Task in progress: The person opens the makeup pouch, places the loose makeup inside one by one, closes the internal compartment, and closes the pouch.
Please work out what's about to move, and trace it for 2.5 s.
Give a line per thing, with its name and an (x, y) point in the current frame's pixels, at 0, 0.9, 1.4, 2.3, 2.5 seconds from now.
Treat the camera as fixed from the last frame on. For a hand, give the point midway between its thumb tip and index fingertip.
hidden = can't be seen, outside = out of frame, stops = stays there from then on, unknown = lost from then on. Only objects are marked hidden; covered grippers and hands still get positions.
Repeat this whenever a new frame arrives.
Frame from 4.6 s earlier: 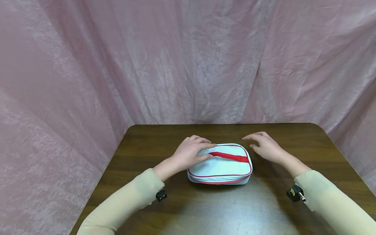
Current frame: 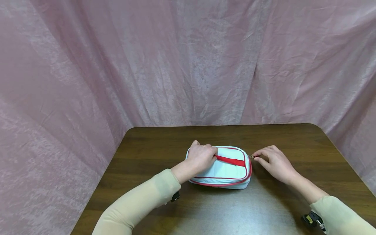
right hand: (252, 158) (253, 163) (253, 168) (248, 179) (246, 181)

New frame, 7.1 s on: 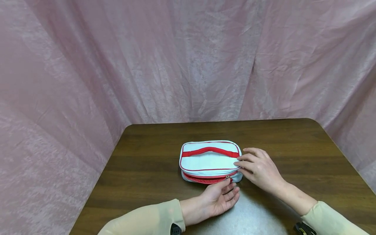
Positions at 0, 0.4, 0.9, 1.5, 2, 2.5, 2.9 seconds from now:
left hand: (228, 179) (229, 180) (225, 183) (216, 182) (204, 181) (188, 177) (181, 174)

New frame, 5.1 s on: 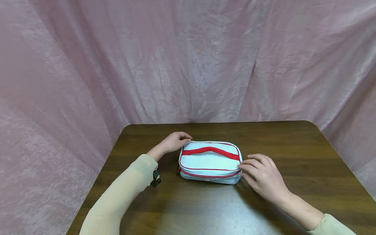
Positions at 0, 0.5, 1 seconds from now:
right hand: (238, 169) (236, 166) (240, 153)

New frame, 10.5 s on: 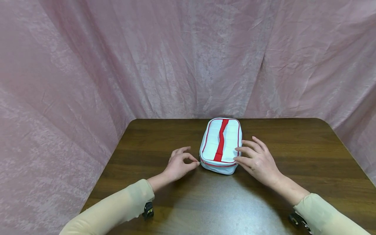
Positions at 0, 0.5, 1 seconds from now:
left hand: (196, 163) (192, 157) (193, 156)

